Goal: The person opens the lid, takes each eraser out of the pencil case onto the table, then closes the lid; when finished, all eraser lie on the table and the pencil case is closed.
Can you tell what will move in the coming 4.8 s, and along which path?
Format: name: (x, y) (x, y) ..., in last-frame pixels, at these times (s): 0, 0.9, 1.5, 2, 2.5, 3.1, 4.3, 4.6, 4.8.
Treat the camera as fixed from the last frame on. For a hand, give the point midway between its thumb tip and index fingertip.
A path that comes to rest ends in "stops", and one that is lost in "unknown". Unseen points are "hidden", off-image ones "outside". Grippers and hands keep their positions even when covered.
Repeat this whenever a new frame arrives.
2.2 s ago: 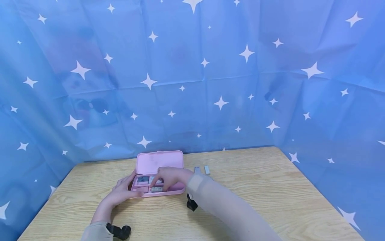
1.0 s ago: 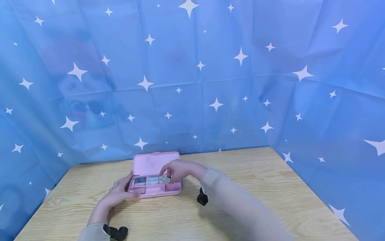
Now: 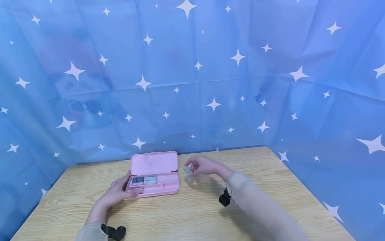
gray-green patterned eraser: (188, 171) (206, 166) (209, 166) stops
right hand: (192, 172) (210, 168) (214, 168) (214, 170) (214, 170) (213, 166) (159, 177) (150, 181) (146, 185)

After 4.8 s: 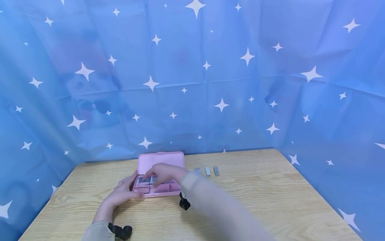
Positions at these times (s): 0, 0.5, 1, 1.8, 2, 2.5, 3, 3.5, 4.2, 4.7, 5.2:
pink eraser: (144, 190) (144, 190) (144, 190) (146, 189) (148, 186) (155, 179) (164, 175) (181, 176) (207, 170) (218, 168) (224, 167)
right hand: (153, 185) (149, 191) (149, 190) (149, 191) (151, 188) (159, 180) (167, 176) (182, 175) (211, 171) (223, 169) (229, 167)

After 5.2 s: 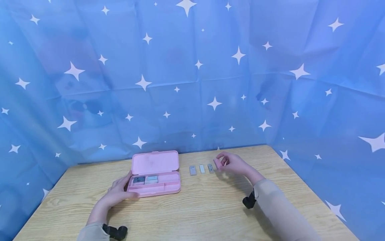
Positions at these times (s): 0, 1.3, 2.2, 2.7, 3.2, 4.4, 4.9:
right hand: (222, 164) (225, 166) (223, 168) (219, 162) (195, 165) (160, 175) (158, 177)

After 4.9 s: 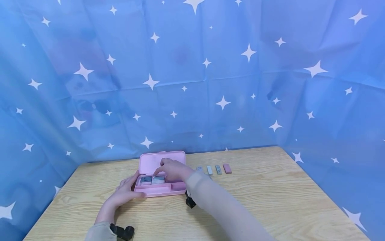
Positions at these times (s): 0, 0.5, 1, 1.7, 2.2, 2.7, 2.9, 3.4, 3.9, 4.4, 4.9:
light blue eraser: (159, 178) (160, 178) (162, 177) (169, 171) (180, 170) (190, 171) (193, 172) (199, 172) (201, 174) (202, 178) (202, 182)
right hand: (165, 178) (164, 177) (166, 179) (173, 172) (184, 171) (194, 172) (197, 173) (203, 173) (205, 176) (206, 181) (207, 184)

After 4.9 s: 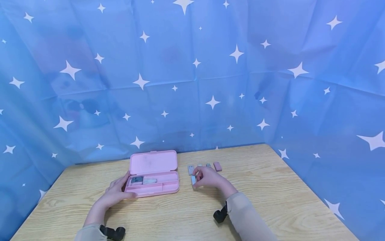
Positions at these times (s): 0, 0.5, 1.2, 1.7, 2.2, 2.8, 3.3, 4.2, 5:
right hand: (198, 182) (198, 183) (198, 184) (198, 184) (197, 176) (175, 169) (163, 174) (155, 180) (156, 181)

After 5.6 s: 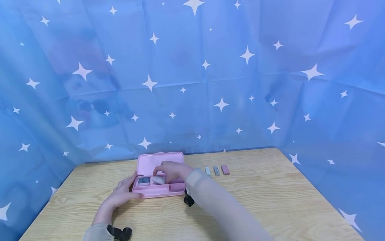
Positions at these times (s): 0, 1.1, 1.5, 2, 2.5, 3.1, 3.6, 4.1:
large white eraser: (159, 180) (173, 171) (181, 172) (191, 176) (204, 178) (210, 180) (211, 182) (210, 183)
right hand: (165, 181) (178, 172) (186, 173) (197, 177) (209, 179) (216, 181) (217, 184) (216, 185)

